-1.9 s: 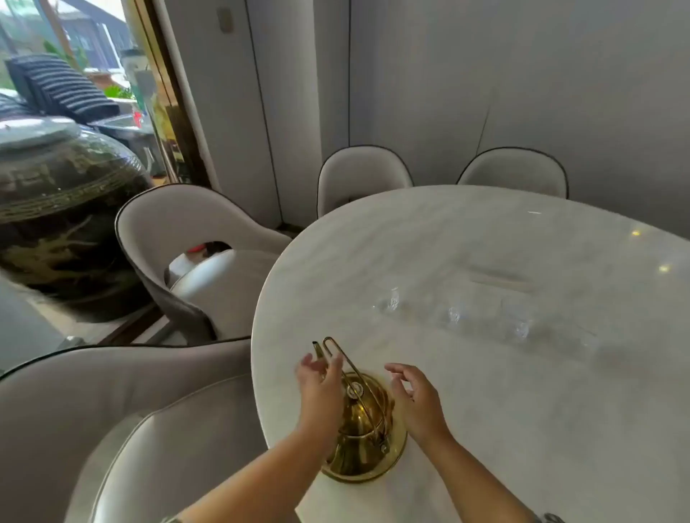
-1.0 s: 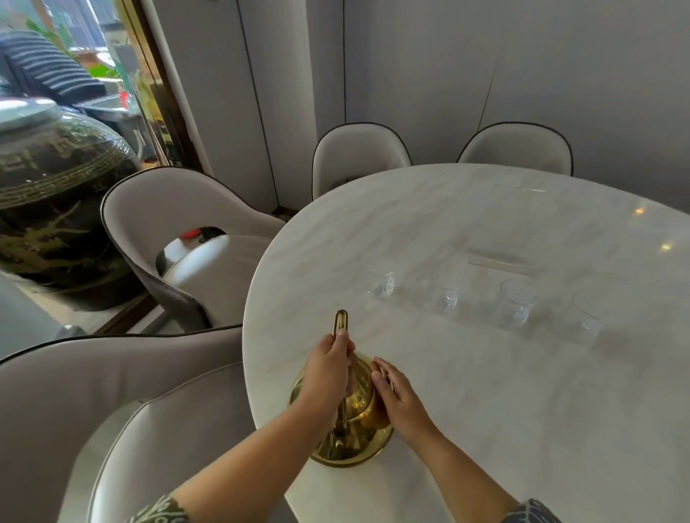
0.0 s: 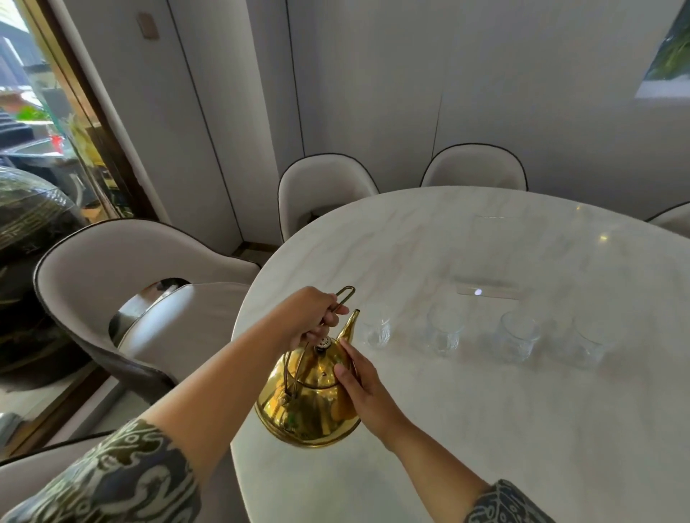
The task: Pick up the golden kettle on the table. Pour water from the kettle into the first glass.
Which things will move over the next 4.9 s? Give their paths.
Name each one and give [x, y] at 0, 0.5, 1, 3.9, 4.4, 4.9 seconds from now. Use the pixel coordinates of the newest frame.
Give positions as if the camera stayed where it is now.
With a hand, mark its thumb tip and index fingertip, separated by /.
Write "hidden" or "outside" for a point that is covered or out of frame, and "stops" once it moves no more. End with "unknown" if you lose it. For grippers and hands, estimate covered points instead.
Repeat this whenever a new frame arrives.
golden kettle: [310, 389] [313, 363] [317, 352] [317, 343] [317, 348] [319, 354]
left hand: [335, 296]/[347, 314] [344, 280]/[355, 293] [358, 274]/[366, 284] unknown
right hand: [337, 360]/[339, 336] [337, 335]/[337, 320] [342, 324]/[342, 317] [345, 316]/[340, 312] [344, 319]/[343, 315] [342, 328]/[344, 311]

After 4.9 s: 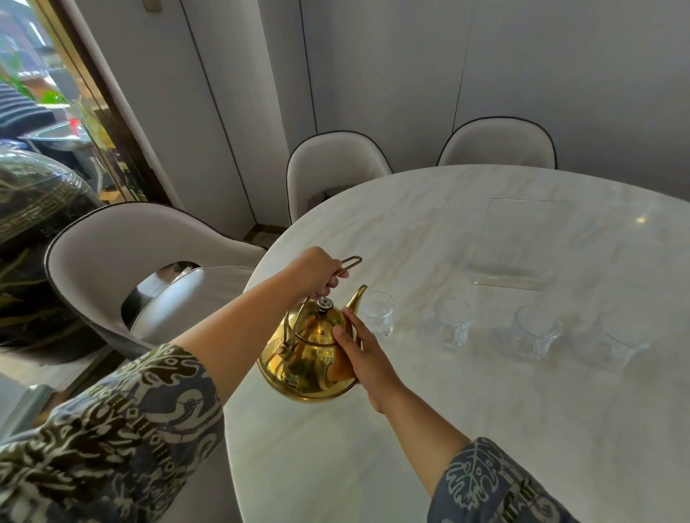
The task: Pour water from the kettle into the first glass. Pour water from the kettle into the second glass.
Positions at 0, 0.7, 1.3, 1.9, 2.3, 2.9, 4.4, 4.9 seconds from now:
golden kettle: [309, 350] [348, 390] [396, 376] [403, 350] [403, 344] [398, 340] stops
left hand: [339, 262]/[343, 275] [370, 278]/[380, 301] [433, 279]/[450, 297] [453, 267]/[467, 281] [453, 265]/[467, 278] [447, 264]/[460, 278] [469, 267]/[468, 277] [469, 267]/[468, 277]
right hand: [334, 324]/[339, 304] [384, 350]/[389, 325] [432, 342]/[428, 331] [438, 323]/[424, 325] [438, 319]/[423, 324] stops

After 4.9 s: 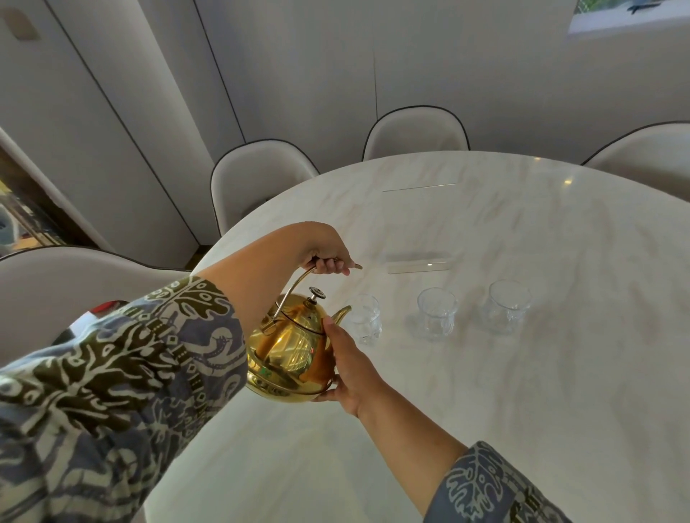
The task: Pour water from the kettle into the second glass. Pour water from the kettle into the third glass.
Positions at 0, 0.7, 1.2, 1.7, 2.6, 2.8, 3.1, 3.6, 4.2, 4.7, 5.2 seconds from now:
golden kettle: [292, 348] [293, 370] [318, 377] [362, 363] [382, 340] [384, 338] [384, 336] [383, 333] [387, 328] [389, 324] [391, 324]
left hand: [350, 265]/[346, 276] [320, 281]/[320, 289] [343, 281]/[351, 289] [404, 267]/[412, 275] [439, 254]/[440, 261] [441, 254]/[442, 260] [444, 251]/[444, 259] [444, 250]/[444, 256] [442, 250]/[446, 251] [447, 245]/[449, 250] [450, 244]/[451, 249]
right hand: [326, 320]/[322, 326] [318, 334]/[328, 323] [351, 342]/[361, 327] [400, 334]/[405, 329] [423, 319]/[412, 333] [427, 317]/[415, 330] [425, 315]/[414, 330] [423, 313]/[411, 331] [426, 308]/[406, 327] [428, 304]/[406, 324] [432, 304]/[409, 323]

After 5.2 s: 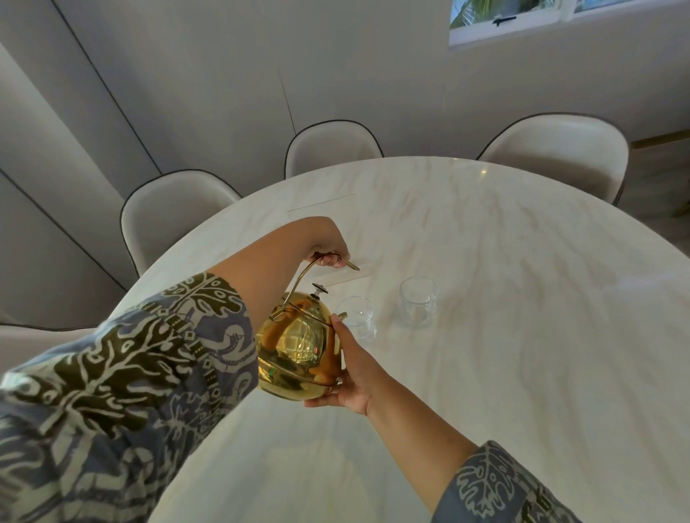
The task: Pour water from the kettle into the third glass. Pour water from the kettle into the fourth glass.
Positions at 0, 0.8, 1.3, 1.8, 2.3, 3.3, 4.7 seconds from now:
golden kettle: [299, 346] [292, 370] [289, 381] [322, 375] [370, 356] [384, 329] [376, 318]
left hand: [344, 257]/[341, 262] [325, 269]/[324, 278] [313, 281]/[309, 291] [350, 273]/[346, 280] [400, 258]/[399, 262] [419, 239]/[420, 244] [410, 238]/[414, 237]
right hand: [334, 318]/[320, 341] [328, 335]/[330, 349] [313, 341]/[325, 341] [355, 336]/[359, 333] [404, 319]/[398, 330] [427, 298]/[411, 321] [422, 289]/[402, 317]

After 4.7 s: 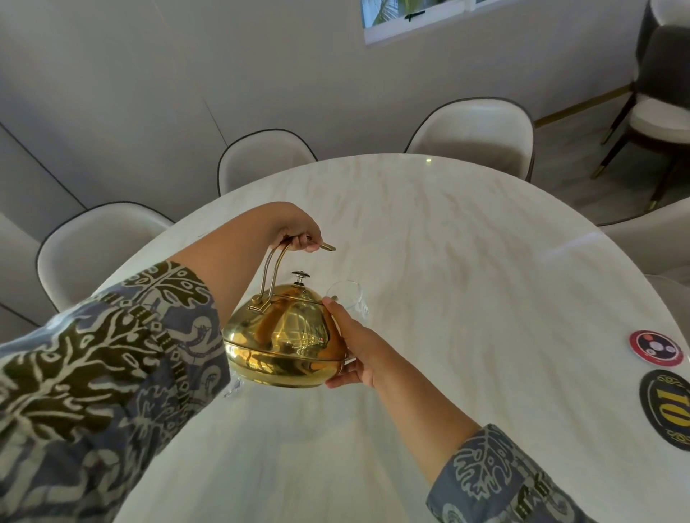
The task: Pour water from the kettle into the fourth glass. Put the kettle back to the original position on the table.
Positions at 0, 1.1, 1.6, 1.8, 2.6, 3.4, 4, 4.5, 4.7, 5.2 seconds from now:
golden kettle: [288, 335] [288, 331] [285, 331] [284, 333] [280, 354] [228, 410] outside outside outside outside
left hand: [314, 246]/[312, 246] [315, 243]/[316, 244] [315, 242]/[315, 245] [311, 246]/[312, 247] [295, 253]/[290, 256] [217, 296]/[207, 317] [66, 479]/[43, 518] outside outside outside
right hand: [327, 298]/[319, 328] [326, 295]/[316, 326] [323, 296]/[312, 327] [323, 297]/[315, 327] [310, 312]/[317, 330] [254, 367]/[280, 337] [139, 520]/[183, 458] outside outside outside

